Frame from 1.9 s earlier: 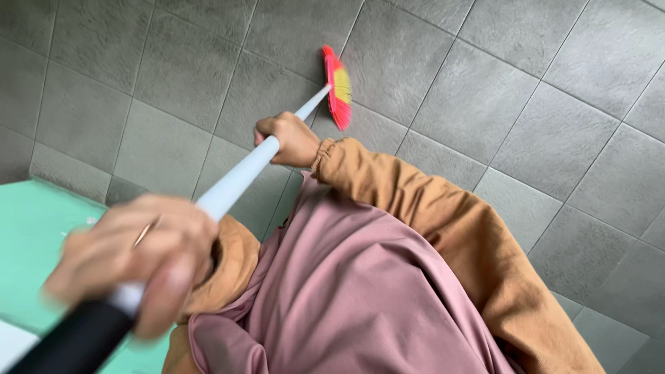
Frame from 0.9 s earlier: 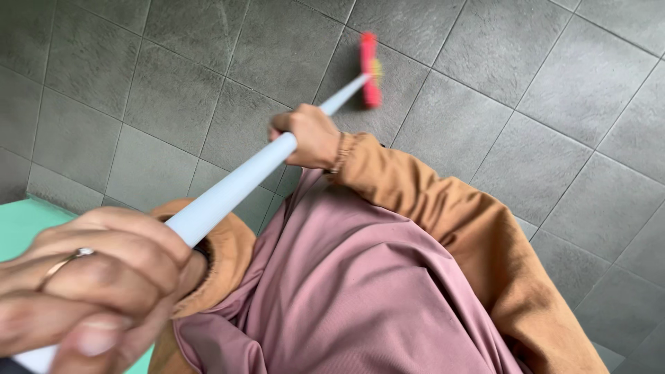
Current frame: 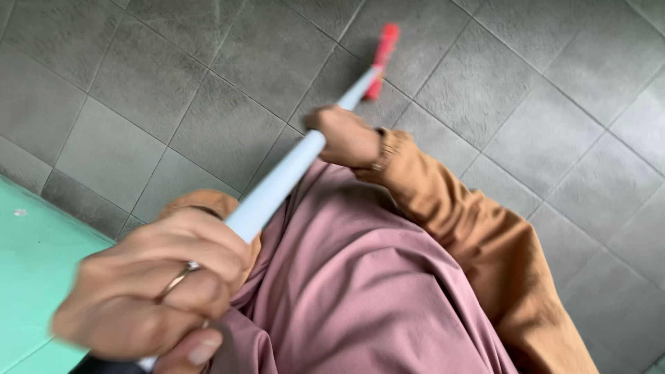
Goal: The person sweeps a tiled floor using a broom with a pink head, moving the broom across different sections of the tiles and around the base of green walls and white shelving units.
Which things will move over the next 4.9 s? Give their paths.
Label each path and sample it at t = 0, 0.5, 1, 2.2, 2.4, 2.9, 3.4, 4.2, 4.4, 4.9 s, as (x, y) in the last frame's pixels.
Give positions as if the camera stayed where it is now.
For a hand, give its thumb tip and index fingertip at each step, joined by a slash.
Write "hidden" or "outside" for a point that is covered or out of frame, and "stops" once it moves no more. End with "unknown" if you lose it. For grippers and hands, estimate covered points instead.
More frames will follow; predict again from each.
broom with pink head and pale blue handle: (306, 151) (305, 80) (308, 33) outside outside outside outside outside outside outside
left hand: (230, 271)/(205, 264) (237, 69)/(214, 59) (170, 4)/(141, 1) outside outside outside outside outside outside outside
right hand: (308, 144)/(316, 141) (314, 96)/(315, 93) (334, 67)/(333, 66) (276, 10)/(278, 5) outside (307, 24)/(305, 25) outside outside outside outside

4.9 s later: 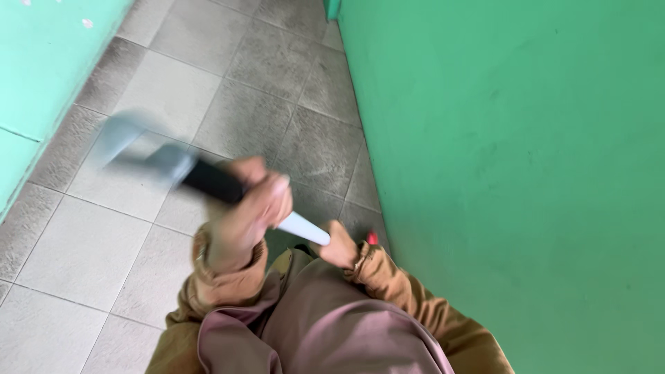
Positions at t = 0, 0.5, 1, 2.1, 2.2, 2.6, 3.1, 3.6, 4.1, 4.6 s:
broom with pink head and pale blue handle: (314, 234) (326, 174) (340, 146) (322, 165) (323, 173) (322, 296) outside outside outside outside
left hand: (274, 184)/(255, 200) (317, 148)/(299, 167) (319, 52)/(305, 74) (296, 153)/(291, 160) (297, 175)/(296, 184) outside outside outside outside outside
right hand: (313, 242)/(319, 245) (323, 182)/(325, 184) (333, 174)/(339, 176) (316, 181)/(313, 178) (315, 181)/(314, 181) (321, 284)/(328, 275) outside (325, 373)/(326, 366) outside outside

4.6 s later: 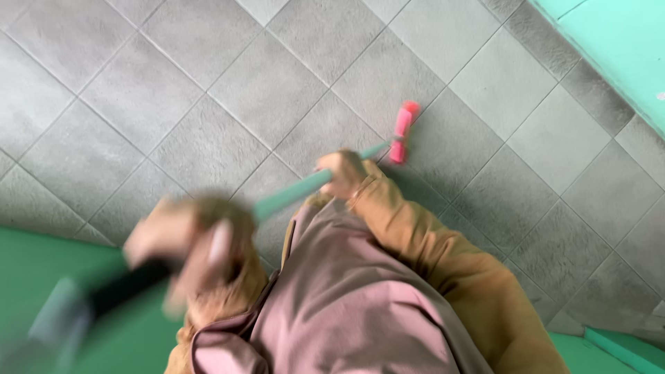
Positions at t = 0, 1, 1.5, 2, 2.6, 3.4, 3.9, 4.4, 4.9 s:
broom with pink head and pale blue handle: (312, 183) (345, 71) (414, 52) (421, 29) outside outside outside outside outside
left hand: (216, 225)/(208, 256) (404, 78)/(360, 115) outside/(433, 9) outside outside outside outside outside outside
right hand: (319, 177)/(320, 177) (316, 88)/(333, 94) (379, 68)/(378, 74) (380, 59)/(387, 66) outside outside outside outside outside

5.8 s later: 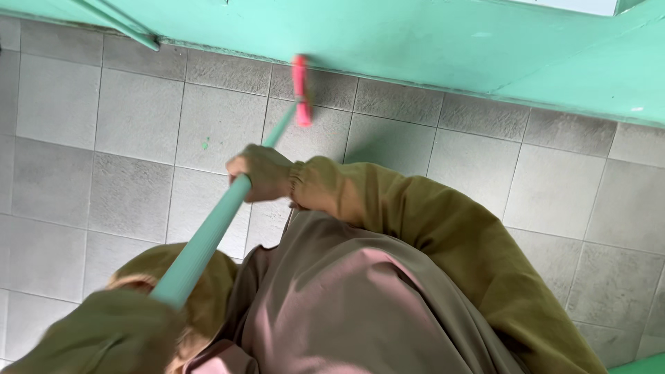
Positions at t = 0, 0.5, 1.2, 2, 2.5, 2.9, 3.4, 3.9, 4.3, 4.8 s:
broom with pink head and pale blue handle: (236, 193) (270, 131) (368, 90) (448, 67) (485, 61) (482, 60) (565, 56) outside outside outside
left hand: (187, 281)/(161, 302) (236, 130)/(218, 141) (320, 39)/(313, 35) outside outside outside outside outside outside outside
right hand: (241, 187)/(247, 187) (277, 134)/(272, 132) (365, 107)/(365, 104) (417, 96)/(419, 96) (434, 82)/(439, 84) (429, 86)/(427, 81) (509, 84)/(514, 80) (520, 44)/(522, 28) (576, 33)/(578, 35) (571, 53)/(566, 57)

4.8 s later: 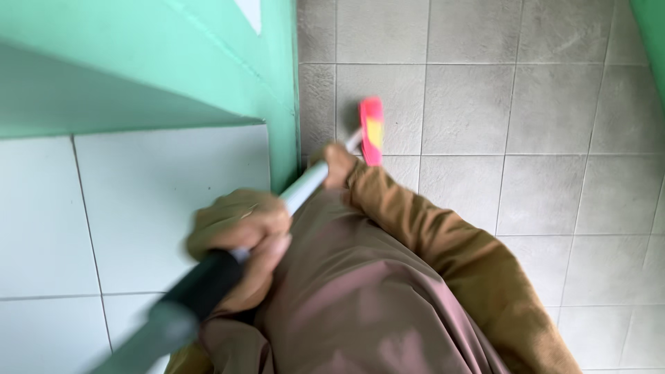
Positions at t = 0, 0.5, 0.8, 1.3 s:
broom with pink head and pale blue handle: (314, 177) (370, 195) (384, 150) (364, 169)
left hand: (279, 234)/(254, 241) (277, 204)/(256, 229) (387, 210)/(370, 203) (303, 273)/(287, 272)
right hand: (313, 163)/(316, 163) (351, 191)/(353, 189) (356, 140)/(360, 138) (338, 162)/(339, 158)

